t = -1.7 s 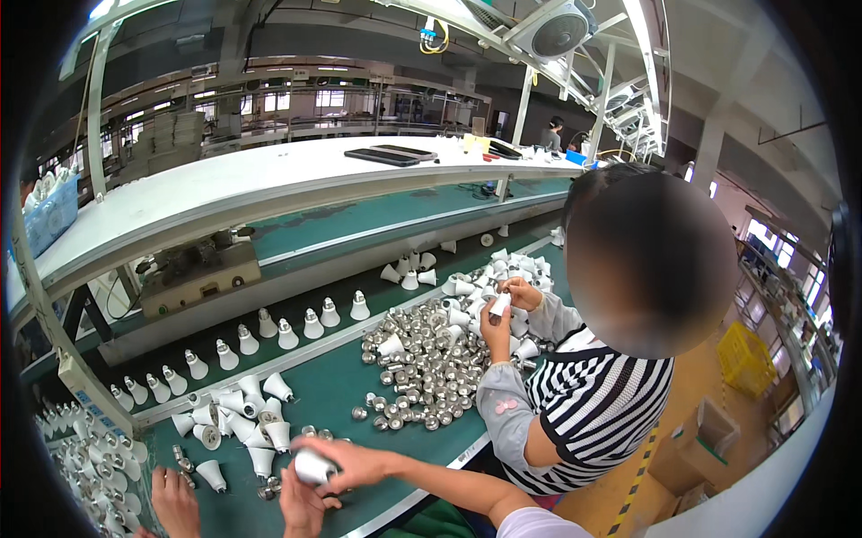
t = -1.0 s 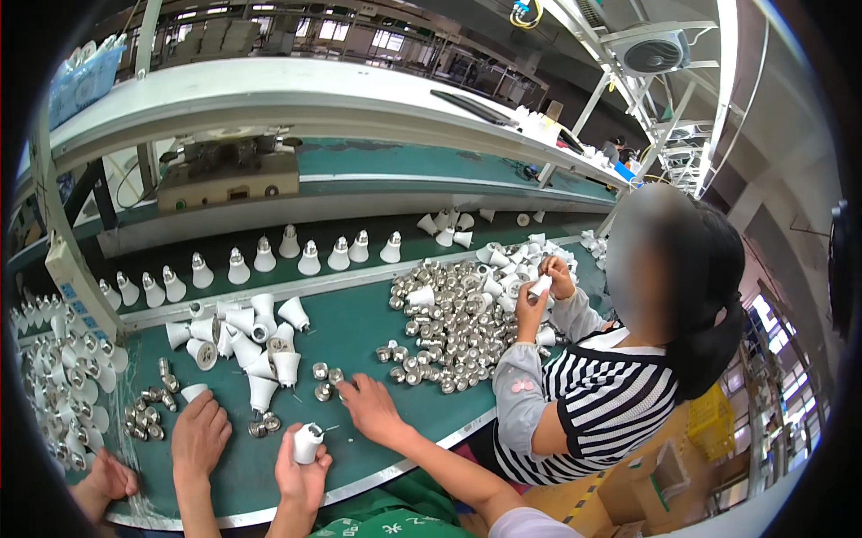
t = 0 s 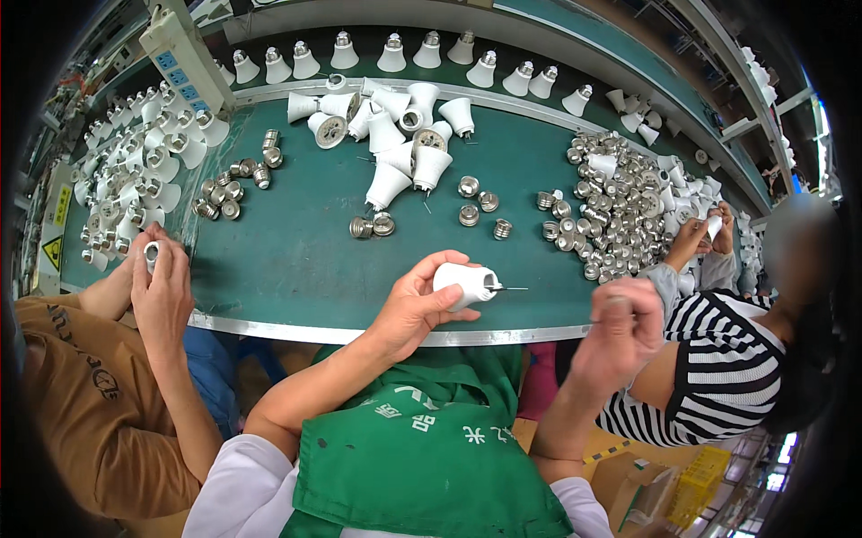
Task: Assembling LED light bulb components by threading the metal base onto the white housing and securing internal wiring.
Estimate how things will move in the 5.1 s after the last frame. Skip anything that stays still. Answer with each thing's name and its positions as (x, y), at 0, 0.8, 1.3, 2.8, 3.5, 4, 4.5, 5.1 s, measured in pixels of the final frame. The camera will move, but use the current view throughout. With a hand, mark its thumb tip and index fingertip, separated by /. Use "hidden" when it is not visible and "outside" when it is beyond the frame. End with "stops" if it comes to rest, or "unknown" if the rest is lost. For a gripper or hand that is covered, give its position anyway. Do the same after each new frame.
white bulb housing: (462, 284) (467, 315) (467, 321) (480, 313) (494, 311) (499, 322) (493, 314) (493, 339)
metal screw base: (617, 309) (564, 320) (536, 325) hidden hidden (555, 350) (550, 338) (530, 313)
left hand: (464, 290)/(469, 260) (456, 266)/(481, 315) (467, 282)/(481, 323) (462, 294)/(477, 297) (484, 333)/(487, 283) (486, 353)/(498, 296) (484, 343)/(492, 290) (495, 371)/(497, 323)
right hand: (602, 294)/(608, 292) (505, 313)/(500, 315) (500, 326)/(499, 327) (511, 326)/(506, 327) (532, 324)/(526, 319) (527, 334)/(529, 335) (522, 335)/(522, 331) (521, 320)/(541, 298)

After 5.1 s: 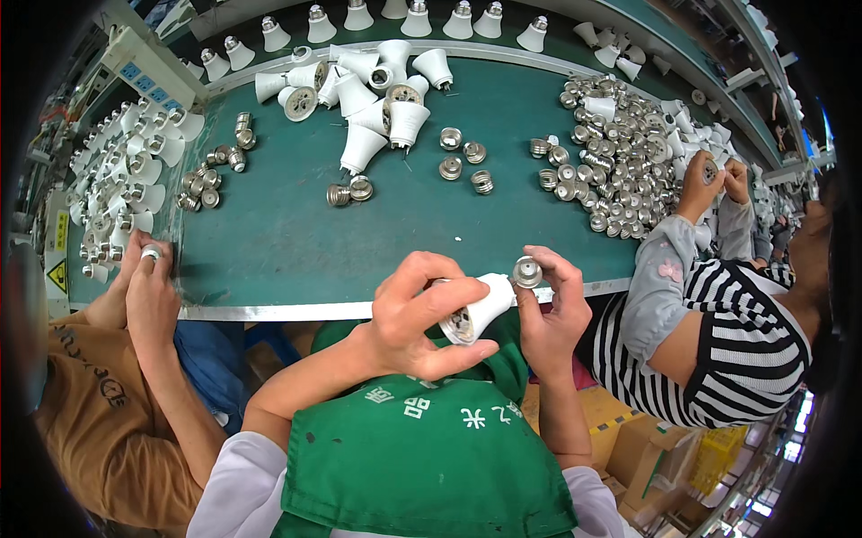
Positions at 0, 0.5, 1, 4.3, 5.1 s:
white bulb housing: (478, 305) (487, 305) (474, 278) (513, 24) (513, 24)
metal screw base: (527, 272) (517, 276) (517, 292) (522, 9) (522, 9)
white bulb housing: (407, 122) (407, 122) (407, 122) (407, 122) (422, 132)
metal screw base: (450, 168) (450, 168) (450, 168) (450, 168) (505, 189)
left hand: (485, 341)/(479, 286) (495, 333)/(495, 290) (454, 267)/(467, 249) unknown
right hand: (517, 280)/(537, 254) (519, 289)/(524, 261) (501, 313)/(513, 271) (438, 202)/(435, 163) (445, 190)/(443, 164)

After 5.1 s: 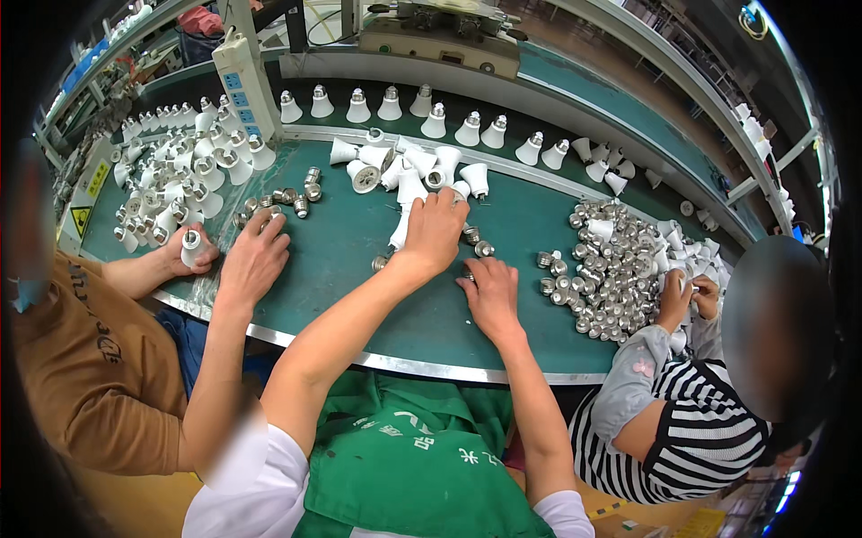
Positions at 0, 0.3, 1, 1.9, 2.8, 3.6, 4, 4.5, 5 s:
white bulb housing: (455, 235) (471, 240) (487, 335) (483, 340) (493, 350) (498, 349) (487, 346) (503, 372) (502, 353)
metal screw base: (506, 289) (529, 296) (539, 363) (522, 381) (543, 383) (544, 383) (539, 355) (536, 366) (526, 374)
left hand: (449, 231)/(458, 215) (465, 261)/(448, 260) (469, 341)/(477, 305) (467, 362)/(473, 314) (476, 364)/(481, 329) (477, 373)/(489, 332) (473, 362)/(477, 323) (503, 400)/(521, 368) (487, 349)/(501, 327)
right hand: (464, 281)/(467, 260) (514, 297)/(518, 279) (516, 351)/(531, 351) (519, 354)/(508, 358) (520, 363)/(522, 362) (523, 369)/(524, 366) (527, 361)/(549, 340) (526, 368)/(550, 351) (513, 387)/(533, 356)

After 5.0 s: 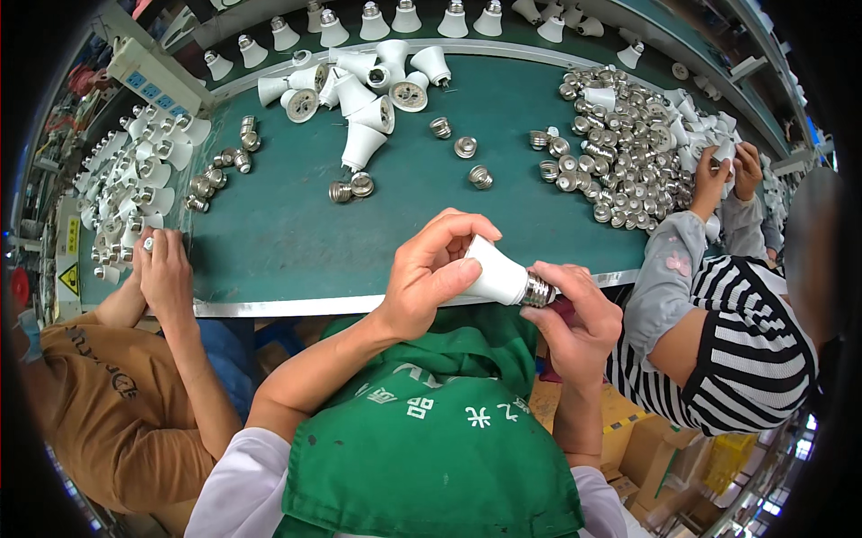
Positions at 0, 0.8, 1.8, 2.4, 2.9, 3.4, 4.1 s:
white bulb housing: (496, 273) (493, 295) (458, 214) (492, 12) (469, 9) stops
metal screw base: (537, 292) (529, 313) (508, 205) (485, 52) outside stops
white bulb housing: hidden hidden hidden hidden hidden (455, 65) (405, 202)
left hand: (476, 270)/(493, 235) (479, 277)/(490, 268) (467, 277)/(451, 236) (459, 236)/(435, 190) (283, 38)/(285, 38) (407, 186)/(417, 166) (380, 197)/(408, 193)
right hand: (524, 309)/(542, 267) (512, 332)/(532, 287) (494, 201)/(493, 195) (499, 13)/(504, 1) (502, 20)/(508, 1) (465, 91)/(475, 61) (488, 187)/(507, 170)

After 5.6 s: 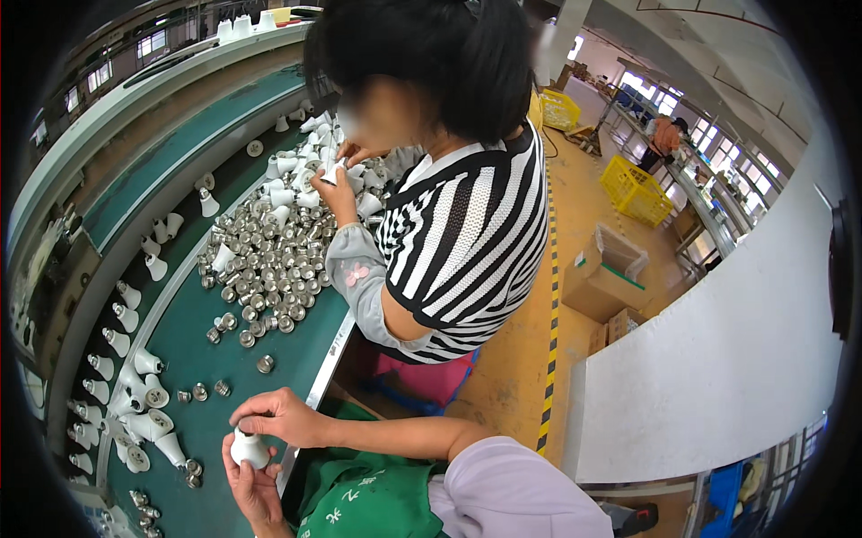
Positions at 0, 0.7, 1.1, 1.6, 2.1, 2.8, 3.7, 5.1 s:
white bulb housing: (248, 448) (242, 447) (262, 437) (266, 439) (276, 430) (268, 442) (271, 446) (261, 468)
metal screw base: hidden hidden hidden (313, 417) hidden hidden hidden (295, 412)
left hand: (239, 459)/(229, 434) (226, 459)/(224, 436) (257, 450)/(246, 428) (273, 457)/(250, 437) (300, 451)/(265, 435) (282, 458)/(253, 440) (265, 461)/(251, 432) (275, 487)/(242, 467)
right hand: (245, 430)/(235, 419) (254, 409)/(258, 405) (290, 417)/(281, 411) (290, 423)/(292, 420) (299, 408)/(301, 413) (278, 418)/(289, 435) (288, 426)/(284, 427) (296, 421)/(279, 396)

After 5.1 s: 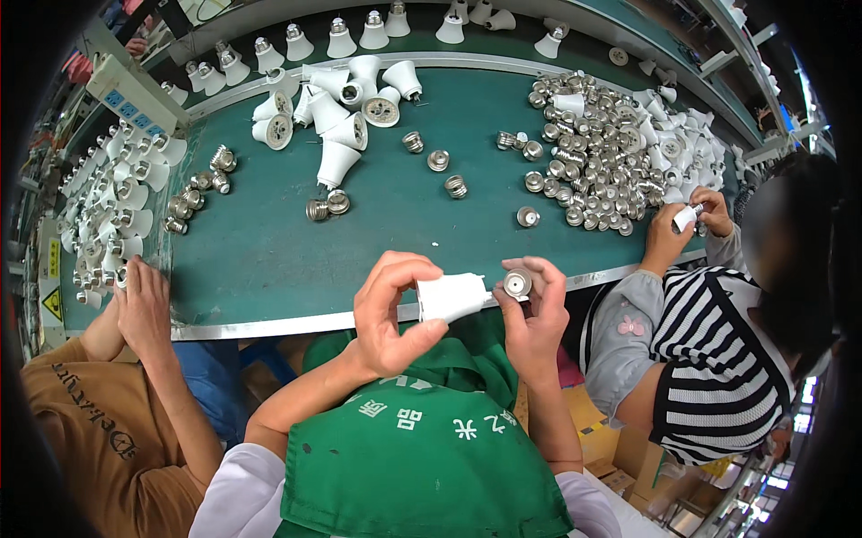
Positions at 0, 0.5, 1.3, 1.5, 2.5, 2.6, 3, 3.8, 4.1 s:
white bulb housing: (451, 297) (468, 308) (476, 321) (468, 305) (419, 286) (419, 302) (424, 286) (416, 280) (396, 251)
metal screw base: (517, 284) (514, 298) (509, 300) (501, 303) (455, 299) (454, 315) (466, 299) (457, 255) (436, 234)
left hand: (440, 326)/(430, 272) (468, 331)/(467, 287) (474, 342)/(478, 306) (463, 320)/(463, 278) (399, 252)/(422, 259) (405, 276)/(419, 281) (406, 259)/(438, 256) (392, 284)/(408, 247) (364, 255)/(387, 226)
right hand: (506, 288)/(524, 258) (505, 299)/(521, 281) (500, 304)/(516, 283) (504, 304)/(500, 280) (452, 326)/(473, 292) (449, 340)/(473, 305) (467, 334)/(478, 300) (447, 254)/(455, 246) (422, 232)/(434, 229)

